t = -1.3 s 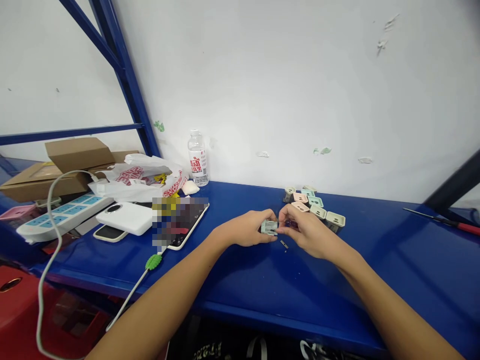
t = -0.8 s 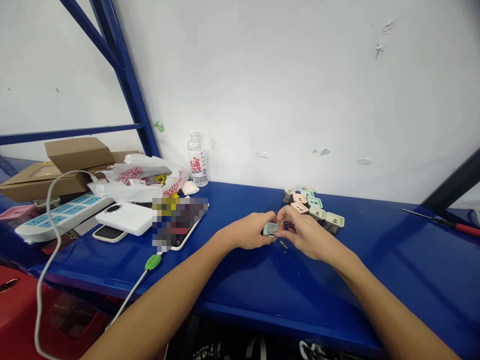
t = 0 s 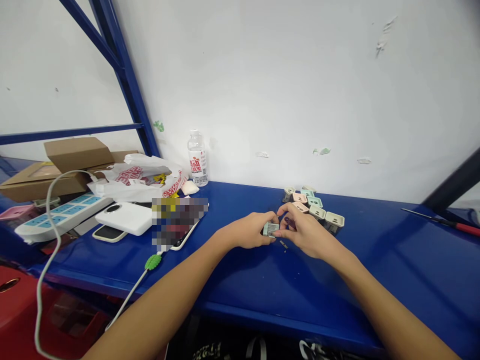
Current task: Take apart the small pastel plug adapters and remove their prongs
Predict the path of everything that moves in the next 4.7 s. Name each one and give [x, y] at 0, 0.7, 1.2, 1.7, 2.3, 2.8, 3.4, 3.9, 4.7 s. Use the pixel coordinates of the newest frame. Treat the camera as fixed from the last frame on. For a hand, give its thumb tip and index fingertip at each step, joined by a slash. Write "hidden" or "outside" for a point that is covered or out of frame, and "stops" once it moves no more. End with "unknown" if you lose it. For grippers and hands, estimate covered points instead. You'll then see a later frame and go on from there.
small red screwdriver: hidden [300, 220] [293, 218] [291, 219] [289, 219] [288, 220] [283, 219] hidden hidden
left hand: [274, 241]/[277, 231] [278, 245]/[280, 234] [280, 246]/[283, 235] [280, 245]/[280, 236] [279, 243]/[279, 235] [279, 244]/[278, 234] [270, 243]/[273, 234] [267, 242]/[271, 232] [264, 240]/[270, 232]
right hand: [275, 230]/[278, 219] [308, 195]/[294, 201] [302, 203]/[290, 206] [291, 216]/[284, 190] [293, 214]/[287, 189] [290, 217]/[280, 201] [295, 212]/[283, 197] [290, 221]/[282, 222] [289, 244]/[291, 244]

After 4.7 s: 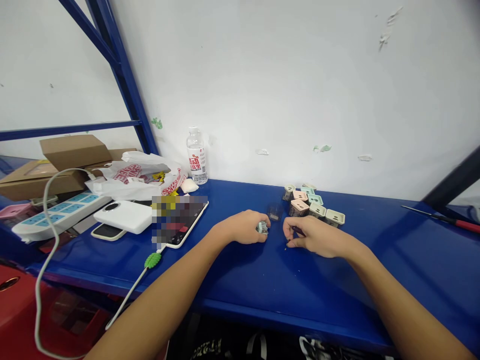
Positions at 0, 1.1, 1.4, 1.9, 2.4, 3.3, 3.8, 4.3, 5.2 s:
mint green adapter body: [262, 227] [262, 225] [264, 225] [263, 223] [262, 224] [270, 221] [269, 222] [265, 217] [266, 232]
left hand: [265, 238]/[270, 229] [277, 218]/[278, 226] [272, 215]/[276, 226] [278, 210]/[278, 228] [281, 218]/[273, 226] [284, 235]/[287, 203] [283, 235]/[285, 201] [275, 229]/[276, 218] [279, 251]/[280, 241]
right hand: [290, 242]/[292, 242] [288, 222]/[290, 226] [288, 217]/[287, 217] [284, 218]/[278, 209] [282, 219]/[280, 214] [277, 215]/[282, 227] [276, 218]/[284, 229] [307, 191]/[299, 203] [305, 197]/[313, 222]

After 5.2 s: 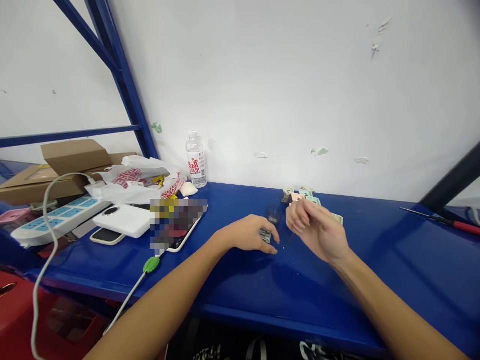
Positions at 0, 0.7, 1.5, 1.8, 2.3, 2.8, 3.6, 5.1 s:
mint green adapter body: [265, 235] [268, 238] [268, 237] [268, 238] [273, 243] [276, 246] [277, 254] [280, 239]
small red screwdriver: hidden [294, 231] [294, 231] [294, 231] [293, 231] [292, 231] [293, 241] [297, 226]
left hand: [278, 255]/[279, 244] [284, 252]/[281, 252] [285, 251]/[282, 251] [285, 253]/[285, 249] [284, 264]/[290, 232] [286, 269]/[290, 233] [279, 275]/[284, 250] [279, 239]/[288, 232]
right hand: [301, 201]/[309, 225] [317, 198]/[320, 222] [319, 200]/[322, 224] [320, 202]/[323, 223] [325, 205]/[327, 225] [322, 205]/[323, 226] [332, 207]/[332, 236] [303, 221]/[291, 199]

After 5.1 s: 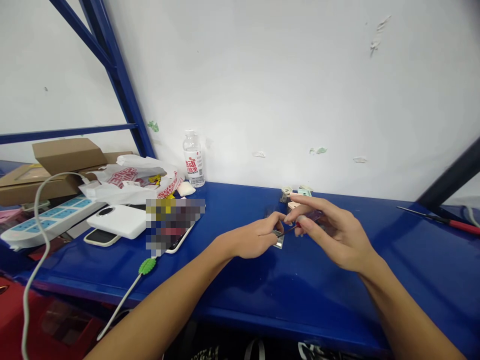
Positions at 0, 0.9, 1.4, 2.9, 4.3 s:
mint green adapter body: [278, 239] [273, 236] [269, 239] [268, 208] [268, 214]
small red screwdriver: [296, 226] [287, 218] [283, 221] [326, 190] [333, 193]
left hand: [277, 239]/[287, 232] [271, 233]/[282, 224] [269, 231]/[278, 226] [276, 223]/[283, 214] outside
right hand: [302, 222]/[290, 199] [295, 215]/[281, 197] [290, 218]/[279, 208] [334, 180]/[333, 173] [347, 175]/[342, 170]

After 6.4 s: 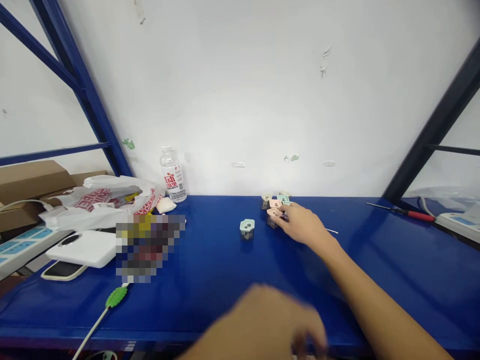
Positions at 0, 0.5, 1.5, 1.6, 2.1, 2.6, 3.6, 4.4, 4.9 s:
mint green adapter body: [247, 225] [236, 215] [217, 214] stops
small red screwdriver: [330, 230] [322, 224] hidden hidden hidden hidden hidden hidden hidden
pink adapter top: [275, 212] [269, 221] [256, 235] [257, 228] [268, 230] [266, 233] hidden [269, 234] [260, 229]
smoky transparent casing: [272, 222] [268, 232] [253, 247] [252, 245] [242, 231] [247, 238] [236, 226] hidden hidden
small translucent inner insert: hidden hidden hidden hidden hidden hidden [252, 250] [274, 211] [270, 215]
right hand: [274, 214]/[279, 214] [264, 225]/[278, 228] [251, 244]/[255, 238] [252, 236]/[256, 230] [265, 239]/[261, 225] [261, 240]/[262, 227] [254, 258]/[257, 249] [273, 213]/[278, 216] [268, 214]/[268, 217]

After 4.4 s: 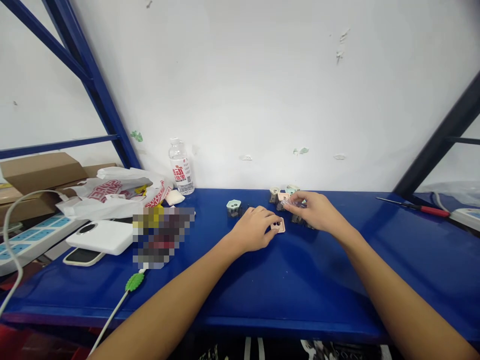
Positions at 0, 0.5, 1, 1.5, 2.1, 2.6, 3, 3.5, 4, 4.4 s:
pink adapter top: [279, 226] [270, 221] [261, 201] [254, 202] [255, 204] [254, 203] [255, 202] [261, 203] stops
small translucent inner insert: [286, 203] [281, 207] [269, 210] [265, 211] [265, 211] [265, 207] [266, 207] [266, 208] stops
left hand: [279, 230]/[284, 223] [272, 231]/[269, 221] [268, 203]/[270, 192] [264, 200]/[268, 199] [265, 203]/[267, 200] [263, 200]/[264, 197] [263, 200]/[265, 193] [269, 212]/[270, 191] [272, 223]/[274, 193] [271, 222]/[275, 193]
right hand: [285, 205]/[289, 208] [280, 206]/[279, 209] [269, 216]/[270, 219] [266, 215]/[268, 222] [265, 214]/[268, 224] [265, 209]/[264, 218] [265, 210]/[267, 221] [265, 209]/[271, 223] stops

